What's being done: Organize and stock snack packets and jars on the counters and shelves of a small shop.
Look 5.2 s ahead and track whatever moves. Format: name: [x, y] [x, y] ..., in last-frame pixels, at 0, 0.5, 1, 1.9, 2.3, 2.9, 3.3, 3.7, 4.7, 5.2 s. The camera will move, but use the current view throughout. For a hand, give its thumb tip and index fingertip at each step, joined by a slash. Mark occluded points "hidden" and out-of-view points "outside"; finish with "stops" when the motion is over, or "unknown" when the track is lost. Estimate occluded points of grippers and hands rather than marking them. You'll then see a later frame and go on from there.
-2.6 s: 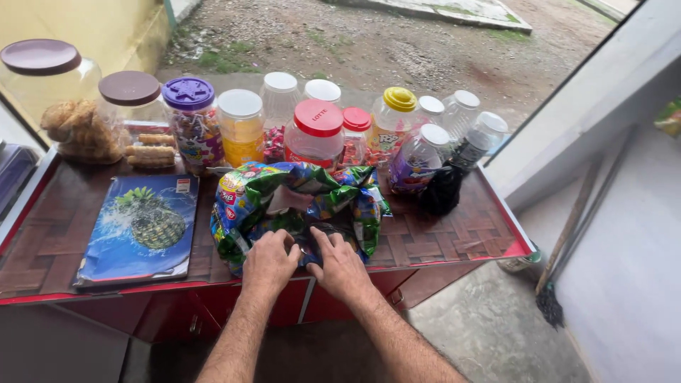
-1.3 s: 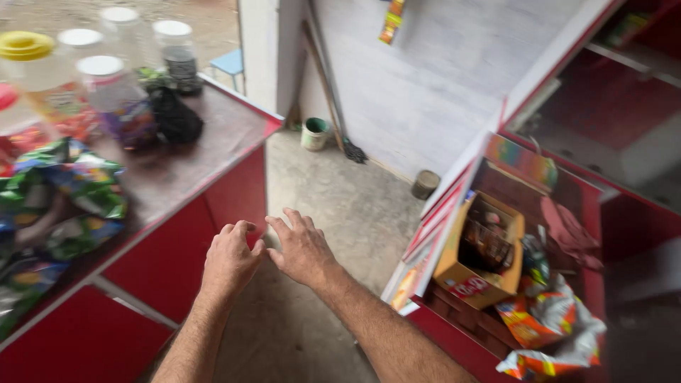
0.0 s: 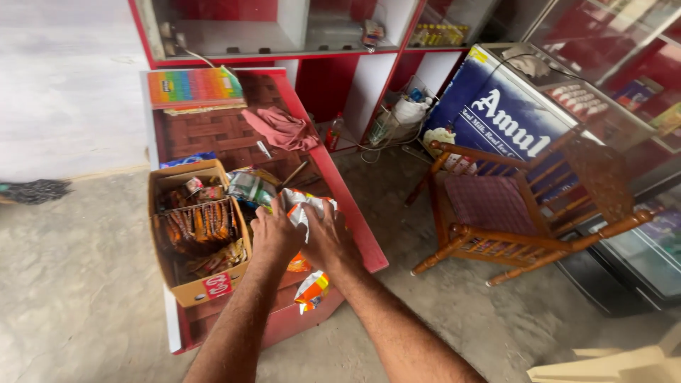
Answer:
orange and silver snack packet strip: [309, 229] [323, 221] [315, 217] [288, 141] [147, 186] outside outside outside outside outside
left hand: [304, 226]/[275, 197] [314, 223]/[288, 213] [311, 217]/[278, 224] [298, 160]/[259, 154] [150, 225]/[118, 233] outside outside outside outside outside
right hand: [300, 235]/[305, 206] [327, 230]/[334, 198] [327, 215]/[355, 184] [312, 160]/[340, 111] [177, 231]/[185, 151] outside outside outside outside outside

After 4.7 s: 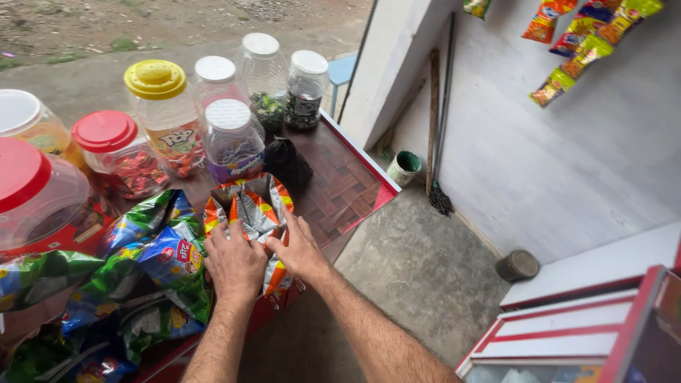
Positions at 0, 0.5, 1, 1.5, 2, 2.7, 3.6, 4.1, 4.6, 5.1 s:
orange and silver snack packet strip: [251, 218] [278, 236] stops
left hand: [254, 242]/[238, 223] [349, 271]/[350, 248] [490, 374]/[503, 353] outside outside outside outside outside outside outside
right hand: [267, 242]/[288, 206] [362, 285]/[382, 249] outside/[539, 366] outside outside outside outside outside outside outside

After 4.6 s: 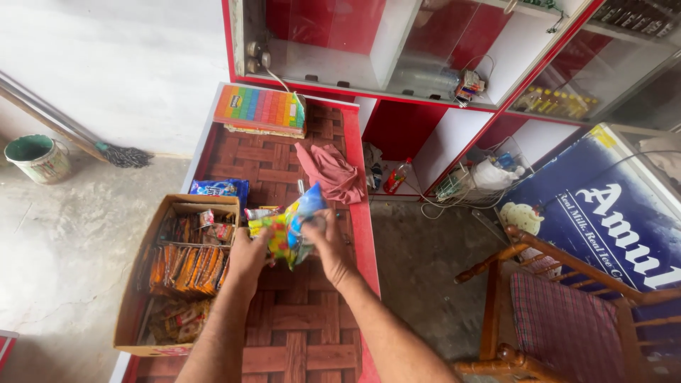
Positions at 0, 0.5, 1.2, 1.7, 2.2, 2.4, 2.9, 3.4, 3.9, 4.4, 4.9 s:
bunch of yellow and blue-green snack packets: [289, 227] [261, 203] [254, 177] [253, 178] [256, 167] [266, 171] [234, 188] [139, 285] outside outside hidden
red Ratlami Sev snack packets: [262, 214] [262, 214] [271, 233] [275, 230] [327, 176] [304, 172] [265, 168] [150, 242] outside outside hidden
left hand: [268, 227]/[262, 232] [256, 186]/[256, 186] [259, 166]/[224, 163] [258, 167]/[219, 171] [267, 162]/[217, 157] [283, 171]/[233, 160] [245, 182]/[235, 178] [133, 267]/[137, 256] outside unknown
right hand: [306, 226]/[311, 218] [284, 196]/[281, 178] [285, 235]/[282, 226] [292, 227]/[287, 221] [341, 161]/[351, 163] [301, 159]/[306, 171] [278, 183]/[282, 166] [174, 243]/[175, 237] outside outside unknown

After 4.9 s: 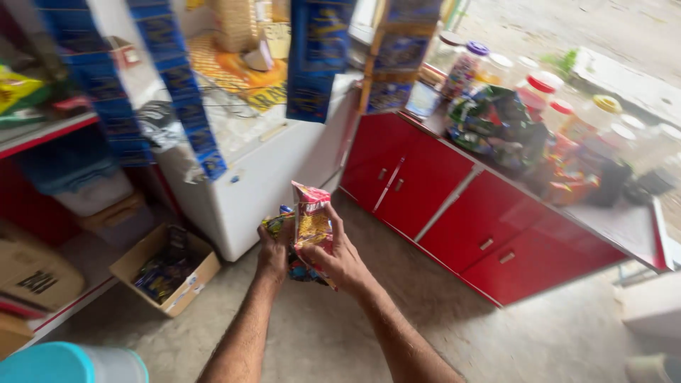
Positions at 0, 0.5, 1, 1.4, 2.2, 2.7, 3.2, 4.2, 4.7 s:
bunch of yellow and blue-green snack packets: [284, 236] [95, 258] outside outside outside outside outside outside outside
red Ratlami Sev snack packets: [312, 221] [131, 231] outside outside outside outside outside outside outside
left hand: [286, 218]/[270, 218] [94, 238]/[74, 236] outside outside outside outside outside [3, 49]/outside [0, 57]/outside
right hand: [306, 251]/[328, 201] [107, 280]/[139, 213] outside/[6, 201] outside [4, 76]/[45, 63] outside/[8, 40] outside/[0, 30] outside outside

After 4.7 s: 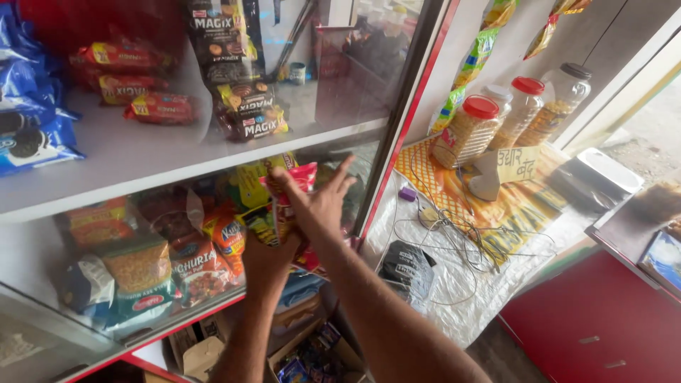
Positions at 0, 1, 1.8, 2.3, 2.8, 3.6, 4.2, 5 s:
bunch of yellow and blue-green snack packets: [262, 223] [287, 209] [107, 291] [92, 323] [133, 258] [112, 207] [113, 226] [108, 215]
red Ratlami Sev snack packets: [292, 197] [312, 186] [136, 243] [136, 278] [169, 236] [152, 207] [154, 213] [142, 208]
sliding glass cabinet door: [208, 154] [227, 152] outside outside stops
left hand: [296, 234]/[273, 220] [319, 217]/[296, 198] [162, 278]/[131, 264] [148, 313]/[124, 300] [175, 255]/[148, 248] [143, 194]/[98, 193] [158, 234]/[134, 204] [145, 235]/[128, 198]
right hand: [278, 176]/[358, 160] [307, 160]/[371, 154] [95, 252]/[163, 210] [102, 303]/[189, 246] [189, 312]/[200, 233] [156, 227]/[157, 181] [148, 221]/[158, 195] [152, 245]/[146, 207]

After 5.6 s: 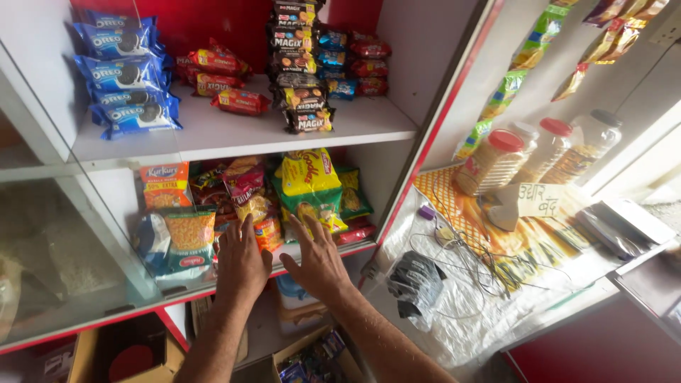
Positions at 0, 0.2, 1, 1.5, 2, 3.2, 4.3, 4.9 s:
left hand: [265, 252]/[247, 215] [280, 270]/[263, 234] outside outside outside outside unknown
right hand: [284, 259]/[295, 213] [298, 283]/[310, 237] outside outside outside unknown

